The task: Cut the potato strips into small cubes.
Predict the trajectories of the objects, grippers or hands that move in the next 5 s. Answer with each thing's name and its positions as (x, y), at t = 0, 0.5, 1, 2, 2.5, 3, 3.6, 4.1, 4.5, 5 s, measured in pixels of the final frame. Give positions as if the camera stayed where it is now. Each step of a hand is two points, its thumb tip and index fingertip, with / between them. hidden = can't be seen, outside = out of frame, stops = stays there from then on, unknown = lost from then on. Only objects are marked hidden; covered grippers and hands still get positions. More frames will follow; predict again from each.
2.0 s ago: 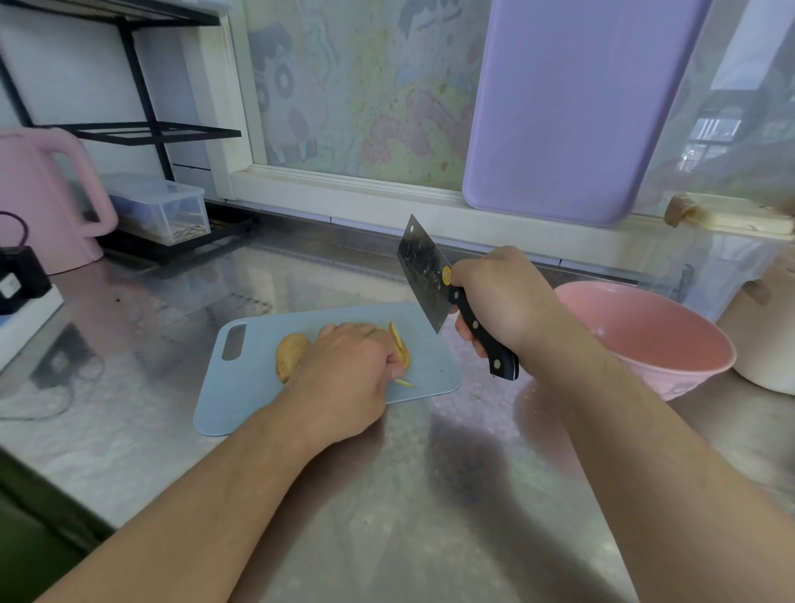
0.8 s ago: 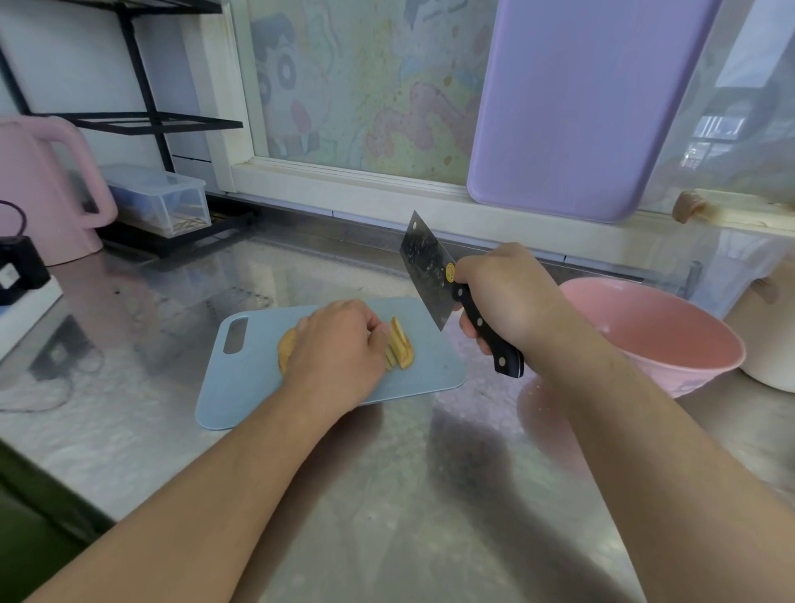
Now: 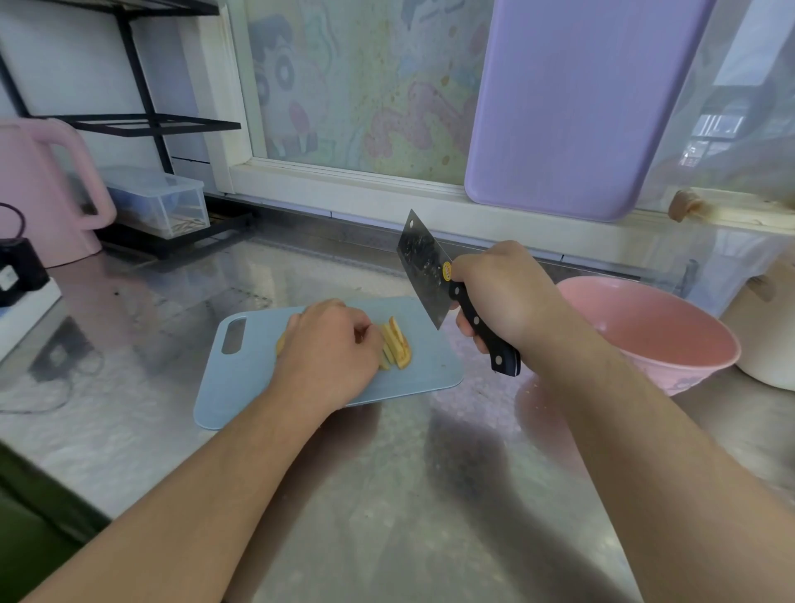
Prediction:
cleaver with black handle: (437, 275) (436, 275) (436, 276) (444, 306) (442, 315) (439, 311) (433, 316) (423, 317) (427, 304) (424, 313)
left hand: (369, 322)/(368, 350) (370, 343)/(374, 348) (343, 342)/(361, 346) (416, 339)/(384, 338) (395, 356)/(397, 333) (406, 343)/(405, 345) (403, 339)/(401, 343) stops
right hand: (462, 287)/(461, 301) (462, 287)/(464, 299) (462, 288)/(465, 301) (465, 307)/(469, 334) (473, 328)/(471, 340) (471, 327)/(464, 347) (466, 332)/(459, 348) (460, 333)/(449, 342) (466, 321)/(458, 332) (466, 324)/(457, 337)

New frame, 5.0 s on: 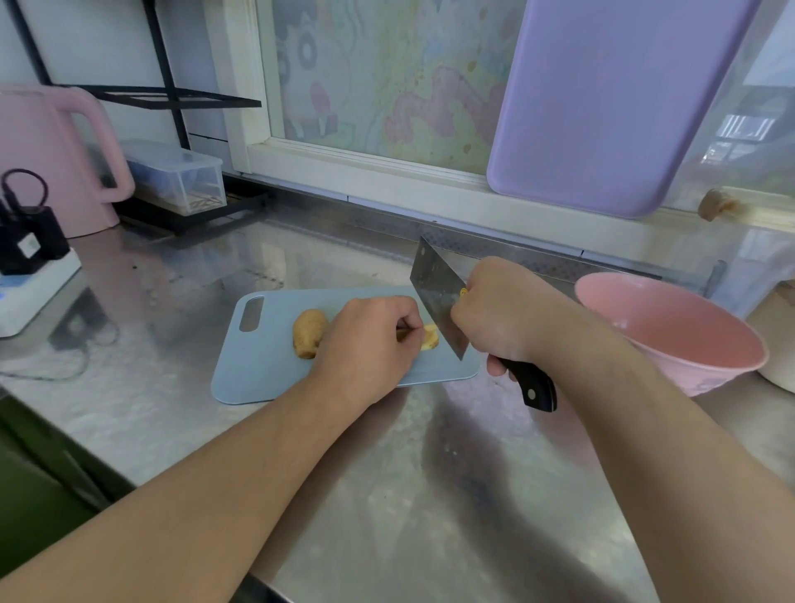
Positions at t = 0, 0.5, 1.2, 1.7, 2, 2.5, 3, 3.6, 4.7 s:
cleaver with black handle: (447, 300) (446, 300) (433, 303) (442, 300) (441, 308) (430, 305) (438, 301) (429, 312) (435, 302)
right hand: (489, 313)/(480, 325) (485, 313)/(477, 325) (468, 328)/(458, 336) (484, 318)/(477, 329) (485, 322)/(475, 331) (465, 329)/(457, 338) (479, 319)/(474, 328) (468, 326)/(457, 335) (477, 320)/(469, 330)

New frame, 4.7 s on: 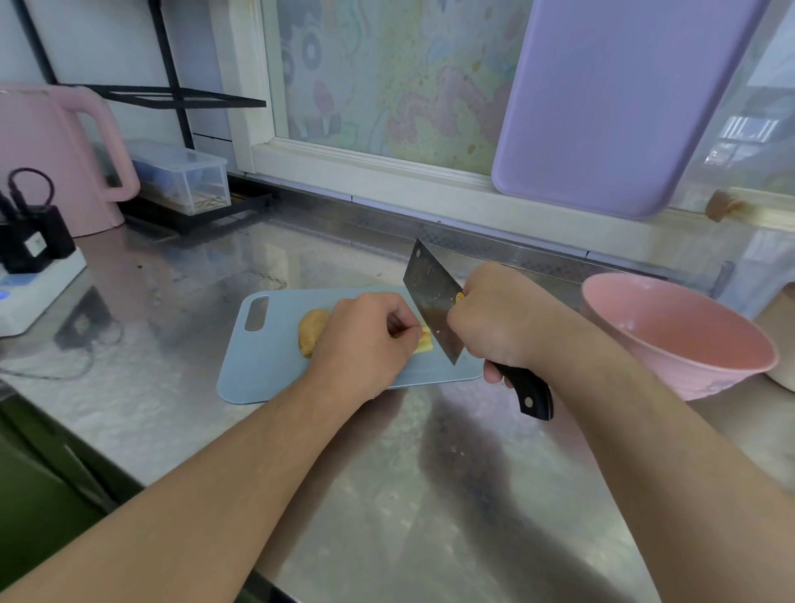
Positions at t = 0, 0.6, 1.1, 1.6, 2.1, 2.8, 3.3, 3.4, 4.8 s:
cleaver with black handle: (442, 302) (436, 317) (439, 300) (439, 306) (427, 313) (435, 306) (425, 319) stops
right hand: (484, 320)/(476, 330) (476, 331)/(464, 338) (480, 322)/(473, 331) (479, 325)/(470, 335) (463, 336)/(454, 342) (476, 326)/(469, 335) (460, 334)/(453, 344) (460, 334)/(452, 345) (459, 339)/(448, 349)

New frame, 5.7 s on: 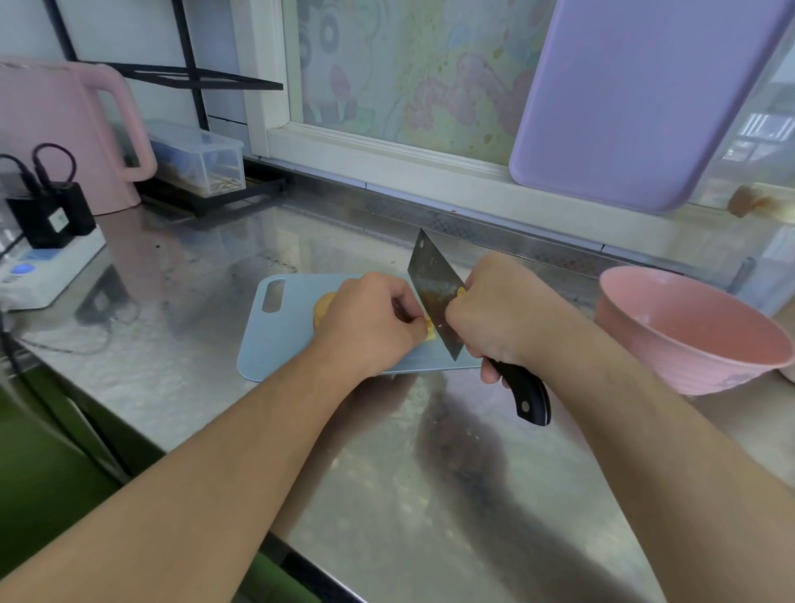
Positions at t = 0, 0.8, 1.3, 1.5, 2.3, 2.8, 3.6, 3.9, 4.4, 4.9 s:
cleaver with black handle: (441, 293) (445, 293) (438, 294) (438, 297) (438, 302) (440, 294) (434, 298) (428, 307) (431, 298) (436, 296)
left hand: (419, 322)/(419, 325) (421, 321)/(420, 323) (421, 321)/(420, 325) (421, 320)/(419, 325) (420, 320)/(421, 318) (415, 326)/(419, 322) (415, 327)/(417, 326) (414, 325)/(416, 325) (410, 324)/(415, 323) (403, 326)/(409, 321)
right hand: (484, 318)/(471, 329) (481, 320)/(472, 329) (479, 322)/(470, 328) (478, 321)/(467, 328) (475, 331)/(465, 338) (481, 322)/(470, 329) (472, 325)/(466, 338) (461, 333)/(455, 347) (465, 326)/(457, 340) (472, 322)/(465, 333)

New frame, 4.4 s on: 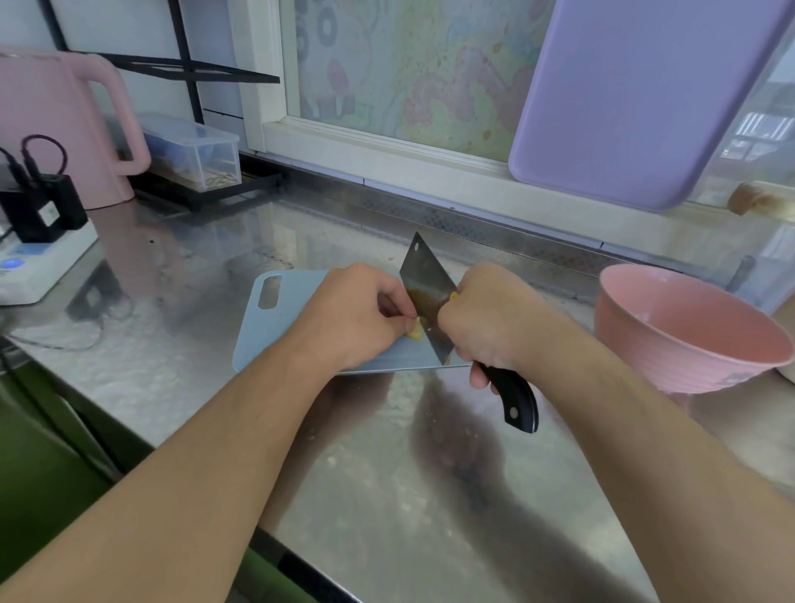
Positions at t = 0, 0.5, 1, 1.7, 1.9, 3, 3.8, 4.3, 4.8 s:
right hand: (465, 323)/(457, 337) (472, 319)/(465, 330) (471, 324)/(461, 333) (441, 315)/(449, 329) (449, 327)/(443, 334) (449, 329)/(457, 343) (474, 318)/(463, 326) (474, 322)/(462, 331) (458, 321)/(454, 337)

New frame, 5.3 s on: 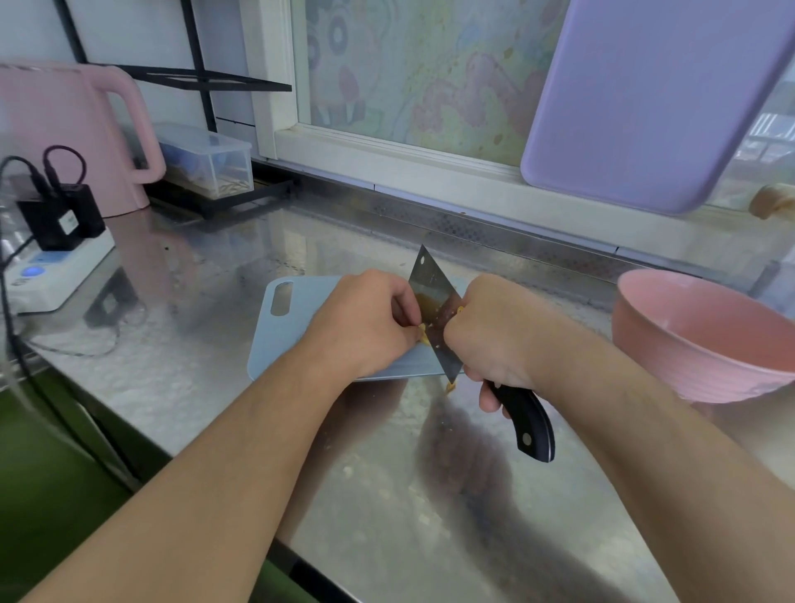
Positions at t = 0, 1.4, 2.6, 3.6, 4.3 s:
cleaver with black handle: (439, 308) (447, 301) (458, 298) (458, 296) (464, 294)
right hand: (458, 324)/(466, 340) (483, 329)/(476, 340) (495, 323)/(487, 334) (497, 323)/(490, 333) (506, 321)/(496, 333)

